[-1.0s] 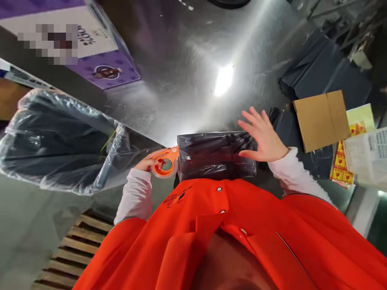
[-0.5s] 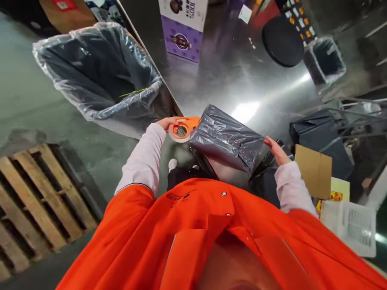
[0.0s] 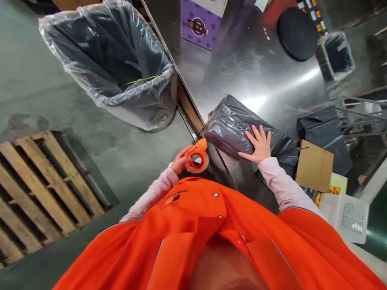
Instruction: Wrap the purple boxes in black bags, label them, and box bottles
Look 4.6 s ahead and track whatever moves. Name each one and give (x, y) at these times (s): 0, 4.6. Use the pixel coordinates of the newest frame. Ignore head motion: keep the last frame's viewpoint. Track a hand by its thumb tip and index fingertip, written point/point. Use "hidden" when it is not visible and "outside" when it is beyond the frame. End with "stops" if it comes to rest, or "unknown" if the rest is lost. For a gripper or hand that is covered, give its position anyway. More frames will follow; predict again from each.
orange tape dispenser: (197, 157) (271, 36)
box wrapped in black plastic: (238, 129) (259, 108)
left hand: (190, 159)/(193, 147) (267, 24)/(275, 27)
right hand: (239, 152)/(244, 132) (297, 39)/(304, 31)

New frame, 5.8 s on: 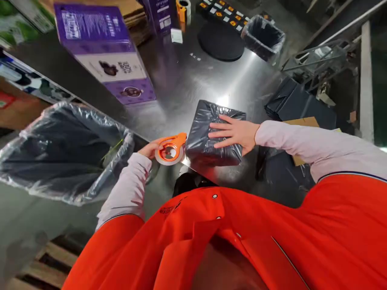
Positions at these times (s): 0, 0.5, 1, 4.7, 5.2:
orange tape dispenser: (171, 150) (201, 193) hidden hidden (153, 125)
box wrapped in black plastic: (216, 133) (207, 149) (200, 150) hidden (381, 253)
left hand: (168, 143)/(179, 134) (199, 216)/(192, 195) unknown
right hand: (238, 161)/(214, 154) (216, 173)/(198, 144) (180, 177)/(172, 138) unknown

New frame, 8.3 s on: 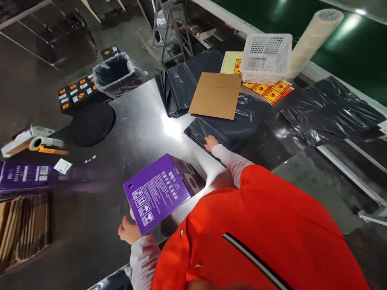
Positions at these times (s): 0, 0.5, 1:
black plastic bag: (229, 126) (231, 126) (228, 149)
right hand: (202, 146)/(202, 142) (217, 132)/(216, 131) (221, 105)/(220, 100)

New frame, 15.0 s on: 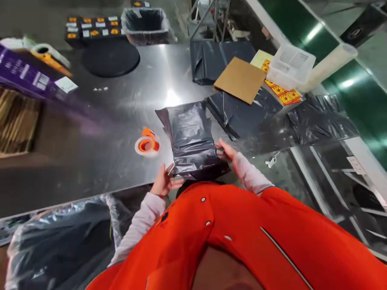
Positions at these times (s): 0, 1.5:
left hand: (165, 164)/(174, 166) (203, 153)/(200, 138)
right hand: (220, 139)/(214, 144) (208, 153)/(202, 145)

